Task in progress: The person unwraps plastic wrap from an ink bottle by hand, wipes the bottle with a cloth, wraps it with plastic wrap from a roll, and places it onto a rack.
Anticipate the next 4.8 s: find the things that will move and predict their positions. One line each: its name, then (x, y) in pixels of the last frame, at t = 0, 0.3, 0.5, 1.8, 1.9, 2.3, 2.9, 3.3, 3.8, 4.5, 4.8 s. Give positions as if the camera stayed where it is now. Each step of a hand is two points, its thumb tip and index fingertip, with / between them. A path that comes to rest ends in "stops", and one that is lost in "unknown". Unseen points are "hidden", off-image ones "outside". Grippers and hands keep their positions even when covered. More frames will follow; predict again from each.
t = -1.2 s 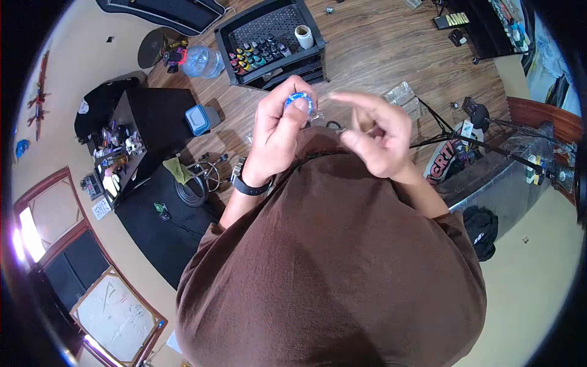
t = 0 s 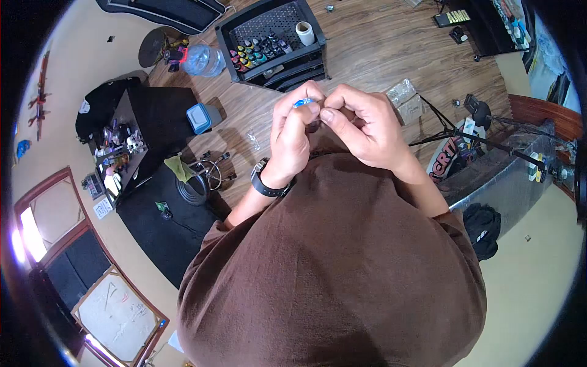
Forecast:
blue ink bottle: (305, 106) (296, 115) (218, 115) (253, 111) (255, 111) (273, 118) (220, 78) (225, 30) (268, 10) (282, 31) (278, 35)
left hand: (310, 105)/(316, 116) (302, 107)/(310, 119) (203, 93)/(227, 101) (238, 85)/(258, 108) (244, 85)/(258, 109) (257, 89)/(262, 113) (211, 64)/(219, 65) (153, 56)/(154, 44) (28, 176)/(29, 170) unknown
right hand: (325, 112)/(333, 119) (331, 113)/(338, 117) (373, 94)/(378, 100) (345, 95)/(353, 99) (333, 100)/(339, 99) (290, 126)/(290, 118) (246, 87)/(253, 90) (240, 38)/(245, 46) (273, 9)/(284, 9) (282, 29)/(286, 24) (281, 34)/(284, 29)

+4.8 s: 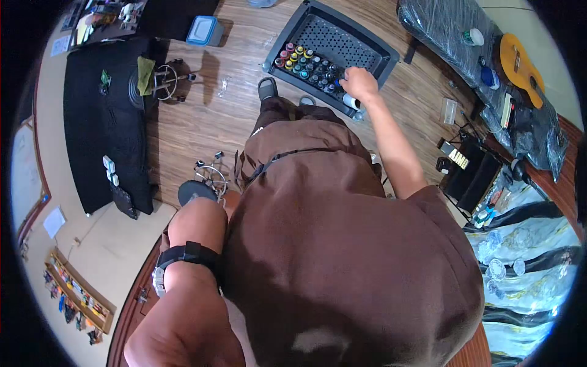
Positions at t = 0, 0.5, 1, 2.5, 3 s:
blue ink bottle: (339, 81) (340, 83) (340, 81) (372, 102) (387, 111)
left hand: outside outside outside (338, 98)/(354, 79) (354, 120)/(367, 95)
right hand: (342, 84)/(349, 81) (341, 90)/(350, 85) (344, 85)/(344, 79) (411, 118)/(414, 114) (402, 121)/(409, 99)

